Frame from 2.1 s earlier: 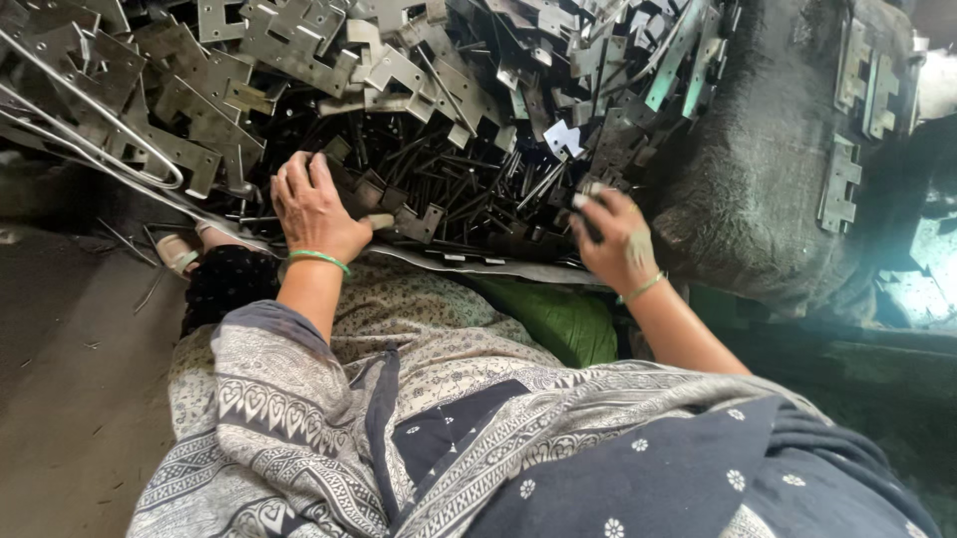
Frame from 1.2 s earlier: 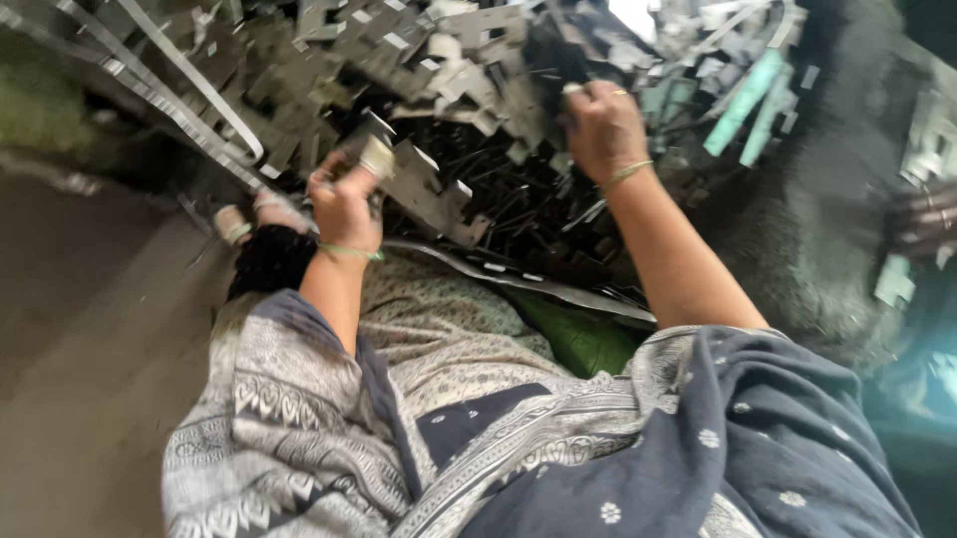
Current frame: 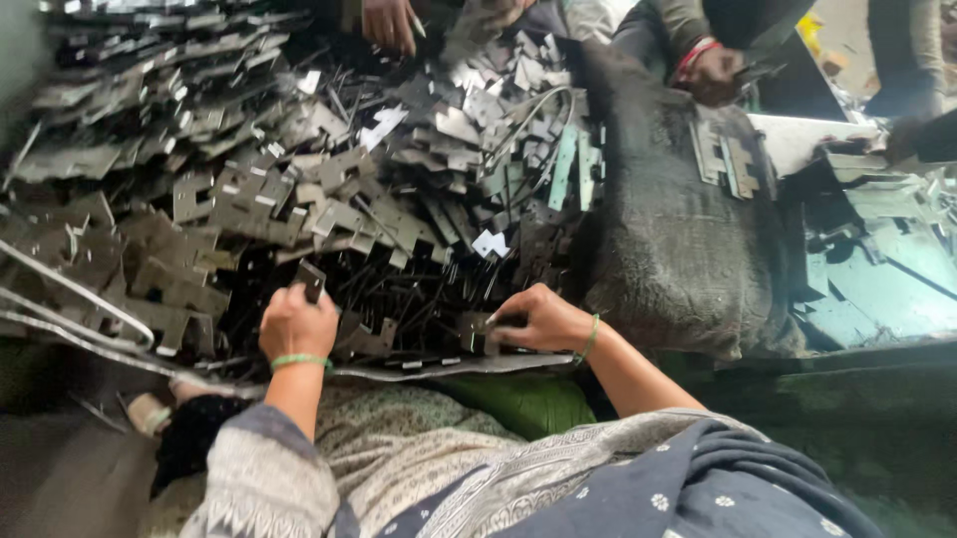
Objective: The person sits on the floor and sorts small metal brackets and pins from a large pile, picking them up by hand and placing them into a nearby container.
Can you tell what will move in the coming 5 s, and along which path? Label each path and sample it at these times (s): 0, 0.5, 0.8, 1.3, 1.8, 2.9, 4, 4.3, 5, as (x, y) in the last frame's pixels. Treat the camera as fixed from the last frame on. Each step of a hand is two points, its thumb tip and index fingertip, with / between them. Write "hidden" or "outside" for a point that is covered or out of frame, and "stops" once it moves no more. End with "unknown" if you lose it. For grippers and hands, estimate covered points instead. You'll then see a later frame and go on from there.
notched steel hinge leaf: (309, 282) (196, 345) (234, 362) (360, 349) (542, 223) (652, 228) stops
notched steel hinge leaf: (478, 332) (497, 287) (512, 261) (372, 353) (551, 228) (657, 230) stops
thin steel hinge pin: hidden (258, 329) (261, 356) hidden hidden hidden hidden hidden hidden
notched steel hinge leaf: hidden hidden hidden hidden hidden (326, 290) (296, 298) (248, 287) (369, 348)
notched steel hinge leaf: hidden hidden hidden hidden hidden hidden (457, 298) (462, 299) (397, 322)
left hand: (321, 293)/(308, 294) (203, 318)/(203, 308) (234, 325)/(227, 312) (352, 348)/(387, 327) (371, 331)/(319, 293) (344, 317)/(299, 288) (279, 316)/(279, 308) (258, 292)/(242, 289) (350, 326)/(378, 307)
right hand: (500, 340)/(493, 320) (491, 298)/(490, 285) (534, 228)/(528, 227) (401, 374)/(369, 328) (553, 265)/(546, 233) (487, 252)/(473, 233) (487, 304)/(473, 280) (489, 313)/(474, 288) (395, 332)/(376, 312)

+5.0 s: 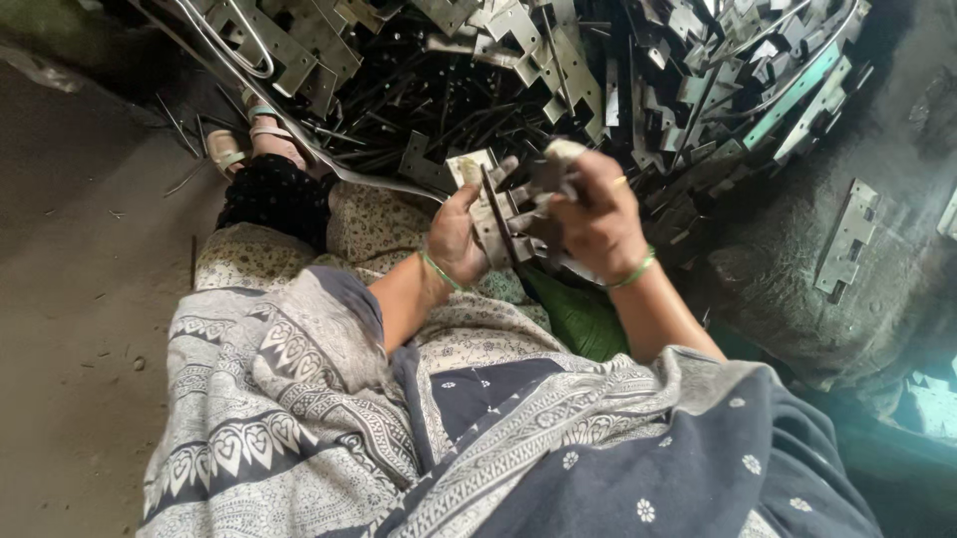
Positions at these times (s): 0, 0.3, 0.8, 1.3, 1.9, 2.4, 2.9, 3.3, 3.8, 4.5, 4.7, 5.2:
notched steel hinge leaf: (484, 202) (472, 195) (540, 171) (465, 174) (461, 179) (461, 166) (466, 171) (532, 176) (879, 176) (838, 217) stops
notched steel hinge leaf: (547, 191) (498, 229) (554, 173) (500, 211) (493, 181) (550, 103) (510, 153) (549, 172) (889, 177) (848, 222) stops
thin steel hinge pin: (498, 214) hidden hidden hidden (485, 155) (499, 199) (491, 168) hidden hidden hidden hidden hidden
notched steel hinge leaf: (426, 164) (426, 164) (426, 164) (426, 164) (426, 164) (426, 164) (426, 164) (426, 164) (426, 164) (342, 118) (417, 101) (455, 141)
notched steel hinge leaf: hidden hidden hidden hidden hidden hidden hidden hidden hidden (509, 230) (531, 240) (607, 224)
left hand: (478, 169)/(516, 164) (487, 181)/(507, 183) (485, 179)/(514, 173) (481, 159)/(488, 130) (444, 138)/(489, 140) (503, 185)/(494, 148) (473, 155)/(494, 142) (537, 226)/(528, 182) (427, 166)/(385, 137) (314, 74)/(338, 61) (422, 145)/(424, 132) (452, 161)/(454, 150)
right hand: (534, 200)/(538, 169) (504, 255)/(497, 200) (562, 220)/(569, 165) (512, 256)/(517, 199) (540, 226)/(525, 193) (598, 143)/(600, 117) (547, 211)/(549, 179) (578, 199)/(582, 176) (879, 216)/(893, 199) (521, 260)/(523, 230) (537, 271)/(538, 241) (609, 215)/(603, 199)

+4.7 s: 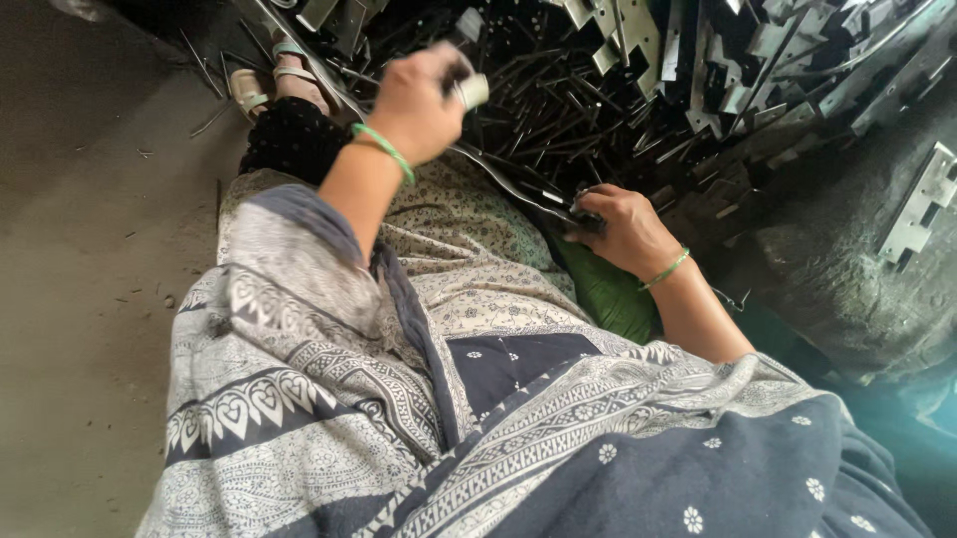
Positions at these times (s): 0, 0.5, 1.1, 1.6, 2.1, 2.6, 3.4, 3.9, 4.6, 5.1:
notched steel hinge leaf: (464, 45) (501, 92) (462, 117) (527, 156) outside outside stops
notched steel hinge leaf: (568, 208) (661, 192) (731, 155) (539, 173) outside outside outside outside outside hidden
notched steel hinge leaf: hidden hidden hidden hidden hidden outside outside (536, 49) (412, 81) (562, 127)
notched steel hinge leaf: hidden hidden hidden hidden hidden hidden (758, 111) (676, 165) (675, 162) (579, 167)
left hand: (463, 97)/(466, 83) (493, 116)/(496, 104) (470, 105)/(491, 86) (521, 134)/(550, 140) (536, 41)/outside outside outside (513, 63)/(521, 50) (405, 41)/(419, 38) (535, 133)/(555, 134)
right hand: (571, 240)/(575, 209) (656, 186)/(653, 166) (783, 104)/(762, 100) (539, 205)/(534, 149) (940, 170)/outside (772, 135)/(802, 102) (752, 145)/(752, 130) (663, 186)/(667, 154) (685, 131)/(677, 120) (549, 218)/(545, 155)

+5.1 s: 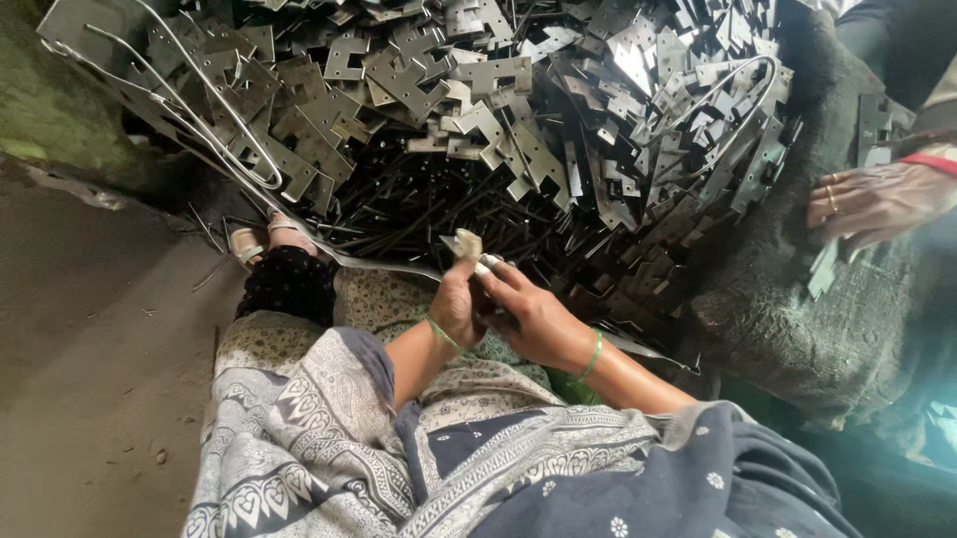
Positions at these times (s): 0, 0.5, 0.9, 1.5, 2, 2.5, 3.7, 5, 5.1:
notched steel hinge leaf: (464, 257) (815, 181) (831, 237) (822, 258) stops
notched steel hinge leaf: (481, 284) (824, 186) (841, 242) (835, 263) stops
notched steel hinge leaf: hidden hidden (515, 123) (501, 214) (418, 198) (481, 249) (478, 234) (952, 196) outside
notched steel hinge leaf: hidden hidden hidden (636, 257) (596, 277) (563, 286) (576, 218) (944, 209) outside
left hand: (473, 247)/(491, 245) (475, 153)/(445, 110) (476, 133)/(457, 85) (465, 229)/(461, 208) (434, 229)/(439, 160) (505, 237)/(511, 215) (510, 226)/(518, 204) (449, 176)/(463, 176) (461, 168)/(479, 167)
right hand: (494, 316)/(478, 267) (792, 237)/(825, 191) (786, 264)/(806, 231) (640, 280)/(632, 264) (620, 298)/(600, 260) (602, 298)/(594, 279) (610, 258)/(618, 224) (721, 253)/(738, 228) (823, 262)/(837, 245)

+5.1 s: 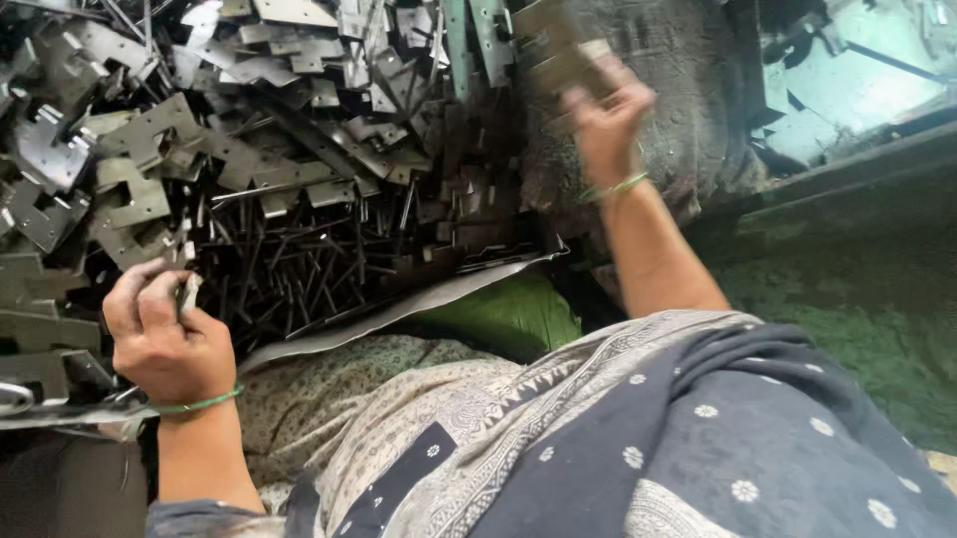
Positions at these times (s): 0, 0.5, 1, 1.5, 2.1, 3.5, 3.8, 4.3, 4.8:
notched steel hinge leaf: (550, 52) (578, 86) (627, 84) stops
notched steel hinge leaf: (565, 52) (588, 84) (638, 84) stops
notched steel hinge leaf: (176, 269) (86, 352) (252, 288) (245, 292) (179, 354) (180, 368) (266, 252) (608, 61) (583, 99)
notched steel hinge leaf: hidden hidden hidden hidden (339, 219) (213, 373) (276, 244) (618, 68) (595, 98)
notched steel hinge leaf: hidden hidden hidden hidden hidden hidden hidden (120, 262) (233, 311)
left hand: (167, 296)/(183, 282) (11, 332)/(2, 307) (288, 275)/(282, 232) (297, 255)/(295, 244) (171, 311)/(183, 303) (254, 296)/(284, 270) (190, 301)/(140, 264) (150, 288)/(155, 261) (247, 324)/(222, 293)
right hand: (575, 94)/(573, 71) (578, 89)/(580, 65) (417, 149)/(458, 114) (410, 154)/(438, 100) (387, 196)/(363, 184) (334, 323)/(275, 310) (381, 216)/(355, 182) (613, 105)/(619, 44) (440, 99)/(466, 29)

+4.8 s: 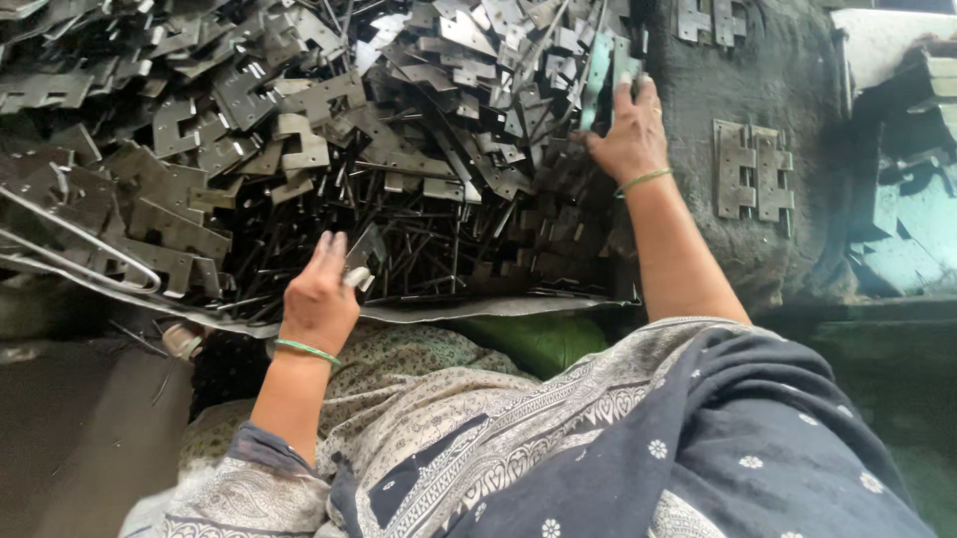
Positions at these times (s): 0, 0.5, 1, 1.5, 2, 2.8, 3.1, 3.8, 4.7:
notched steel hinge leaf: (359, 254) (171, 284) (299, 250) (229, 266) (342, 307) (421, 253) (609, 127) (660, 175) (660, 175)
notched steel hinge leaf: (601, 82) (647, 41) (490, 213) (460, 204) (400, 279) (446, 248) (621, 131) (675, 174) (675, 174)
notched steel hinge leaf: hidden hidden hidden hidden hidden hidden (294, 197) (188, 254) (315, 244)
notched steel hinge leaf: hidden hidden hidden hidden hidden hidden hidden (549, 181) (488, 195)
left hand: (353, 272)/(344, 238) (242, 277)/(209, 212) (308, 267)/(303, 248) (288, 243)/(287, 233) (380, 262)/(407, 245) (293, 209)/(273, 171) (293, 220)/(287, 193) (173, 251)/(161, 232) (310, 250)/(301, 246)
right hand: (577, 133)/(624, 80) (655, 103)/(649, 85) (527, 218)/(524, 189) (499, 234)/(482, 188) (442, 270)/(430, 267) (488, 246)/(466, 216) (609, 176)/(623, 137) (558, 198)/(537, 167) (499, 196)/(483, 184)

